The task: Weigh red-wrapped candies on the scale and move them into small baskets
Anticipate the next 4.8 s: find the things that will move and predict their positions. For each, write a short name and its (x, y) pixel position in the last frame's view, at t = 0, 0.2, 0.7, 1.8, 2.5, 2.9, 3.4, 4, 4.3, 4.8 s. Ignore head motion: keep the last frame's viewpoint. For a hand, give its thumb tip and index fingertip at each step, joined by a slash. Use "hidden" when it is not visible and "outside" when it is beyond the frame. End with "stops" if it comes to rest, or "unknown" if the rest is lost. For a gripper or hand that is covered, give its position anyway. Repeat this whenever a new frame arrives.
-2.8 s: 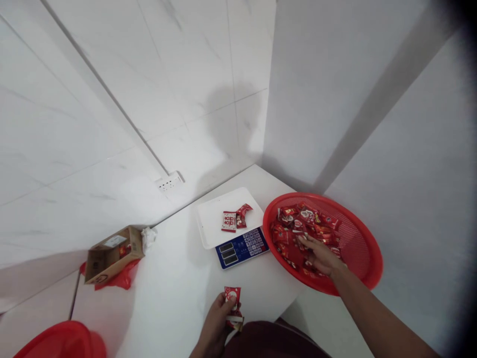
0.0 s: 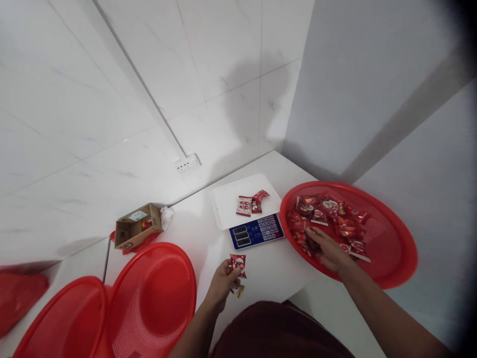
small red plastic basket: (151, 303) (151, 303) (151, 303) (151, 303) (151, 303) (153, 298) (163, 289) (180, 276) stops
red candy with round white logo: (238, 264) (240, 272) (248, 277) (250, 270) (255, 254) (260, 247) (253, 252) (236, 236) (230, 227) (229, 228)
red candy with gold end: (238, 288) (239, 297) (243, 304) (246, 297) (219, 290) (204, 287) (218, 271) (232, 256) (227, 245) (226, 245)
left hand: (243, 266)/(241, 266) (244, 275)/(243, 270) (252, 285)/(250, 273) (253, 273)/(256, 279) (233, 263)/(224, 255) (207, 263)/(191, 258) unknown
right hand: (303, 231)/(305, 231) (279, 249)/(278, 247) (251, 280)/(254, 287) (254, 273)/(258, 280) (260, 253)/(262, 263) (266, 245)/(265, 254) (260, 250)/(259, 261) (263, 258)/(262, 264) stops

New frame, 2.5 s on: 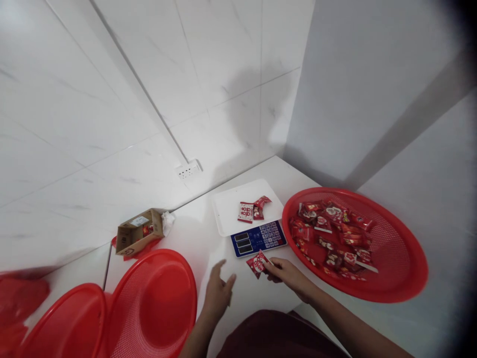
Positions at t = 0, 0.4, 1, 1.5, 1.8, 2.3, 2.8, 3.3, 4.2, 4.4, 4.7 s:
small red plastic basket: (152, 308) (153, 308) (165, 299) (185, 283) stops
red candy with round white logo: (258, 264) (262, 255) (256, 261) (238, 244) (231, 235) (230, 236) (230, 234) (230, 233) (234, 216) stops
red candy with gold end: (221, 301) (206, 296) (220, 281) (234, 264) (229, 253) (227, 253) (229, 252) (230, 250) (254, 284) (256, 282) (262, 290)
left hand: (235, 272)/(226, 263) (208, 272)/(192, 266) unknown
right hand: (263, 262)/(264, 273) (268, 254)/(268, 263) (262, 259)/(262, 270) (266, 268)/(264, 274) (266, 268)/(265, 272) (266, 269)/(264, 271) (266, 268)/(265, 270) (266, 269)/(264, 272) (262, 275)/(260, 276) (262, 278)/(259, 277) (258, 284)/(258, 286)

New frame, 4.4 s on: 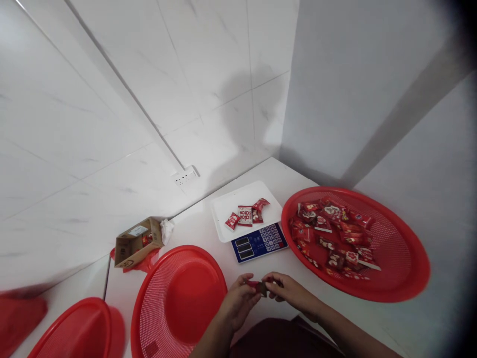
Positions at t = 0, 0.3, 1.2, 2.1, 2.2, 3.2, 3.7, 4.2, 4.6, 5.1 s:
red candy with gold end: (259, 288) (265, 298) (266, 296) (253, 295) (253, 295) (242, 303) stops
small orange-red candy: hidden hidden hidden hidden hidden hidden hidden (300, 226) (259, 228) (242, 225)
left hand: (255, 291)/(252, 276) (261, 290)/(257, 288) (261, 289)/(261, 291) (251, 285)/(249, 277) (251, 285)/(248, 276) (242, 275)/(245, 287) (239, 280)/(241, 289) (244, 278)/(246, 286) (242, 280)/(245, 286) (238, 274)/(244, 283)
right hand: (264, 284)/(262, 284) (260, 291)/(260, 293) (261, 294)/(250, 274) (317, 241)/(314, 237) unknown

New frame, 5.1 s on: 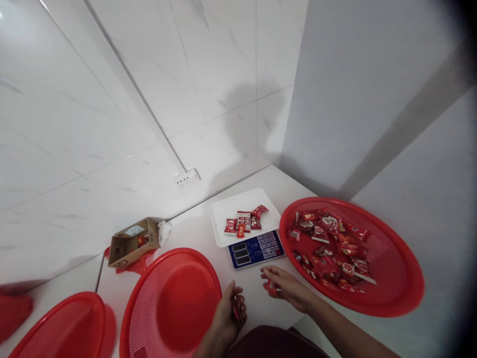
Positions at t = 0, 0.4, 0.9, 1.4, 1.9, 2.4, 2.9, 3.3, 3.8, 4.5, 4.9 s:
red candy with gold end: (237, 311) (266, 310) (268, 313) (267, 318) (273, 311) (313, 276) stops
small orange-red candy: (241, 231) (241, 231) (241, 231) (241, 231) (241, 231) (240, 229) (235, 215) hidden hidden hidden hidden
left hand: (234, 280)/(239, 290) (256, 276)/(261, 281) (260, 290)/(252, 281) (257, 297)/(253, 292) (258, 289)/(253, 281) (243, 234)/(234, 219) (235, 218)/(235, 211) (265, 225)/(256, 207) (249, 213)/(254, 211) (224, 224)/(229, 216) (189, 278)/(189, 262)
right hand: (263, 268)/(261, 271) (255, 283)/(250, 285) (253, 285)/(250, 288) (250, 291)/(249, 293) (257, 282)/(254, 284) (300, 253)/(301, 253) (300, 251)/(300, 250) (299, 249)/(299, 251) (300, 250)/(299, 250) (299, 251)/(298, 249) (299, 253)/(298, 252)

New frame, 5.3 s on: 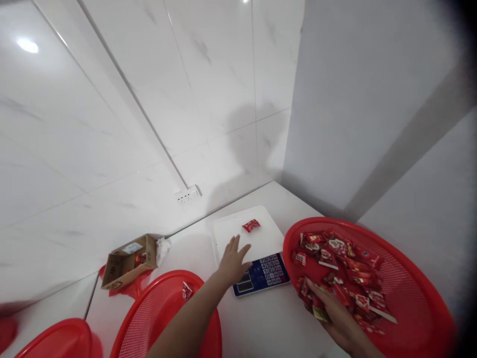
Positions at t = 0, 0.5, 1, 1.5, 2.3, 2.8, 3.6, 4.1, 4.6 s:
red candy with gold end: (319, 310) (320, 310) (321, 310) (322, 312) (319, 315) (287, 332) (283, 305) (261, 274) (251, 246)
maroon candy with white picture: hidden hidden hidden hidden hidden (260, 302) (244, 287) (236, 305) (251, 317)
tiny red candy: hidden hidden hidden hidden hidden hidden (266, 288) (248, 230) (248, 230)
left hand: (249, 264)/(250, 245) (248, 236)/(252, 228) (164, 318)/(164, 305) (195, 352)/(194, 321) (186, 320)/(185, 309) (274, 309)/(276, 300) (247, 297)/(248, 297) (241, 317)/(239, 314) (255, 322)/(252, 324)
right hand: (305, 283)/(305, 282) (305, 282)/(305, 282) (302, 285)/(303, 285) (303, 287)/(303, 286) (302, 287)/(301, 286) (273, 299)/(262, 286) (268, 283)/(267, 276) (258, 262)/(260, 257) (251, 312)/(250, 319)

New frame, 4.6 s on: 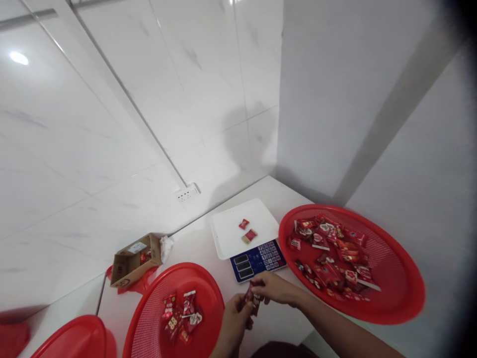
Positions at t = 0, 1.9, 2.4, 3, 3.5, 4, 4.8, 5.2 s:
maroon candy with white picture: (252, 297) (235, 223) stops
bright red candy packet: hidden hidden hidden hidden (264, 296) (270, 277) (234, 242) (234, 242)
bunch of red and white candies: hidden hidden hidden (356, 262) (260, 310) (243, 306) (258, 316) (261, 319)
left hand: (254, 297)/(252, 300) (255, 302)/(251, 300) (257, 306)/(252, 304) (256, 305)/(252, 304) (255, 281)/(268, 286) (239, 285)/(248, 294) unknown

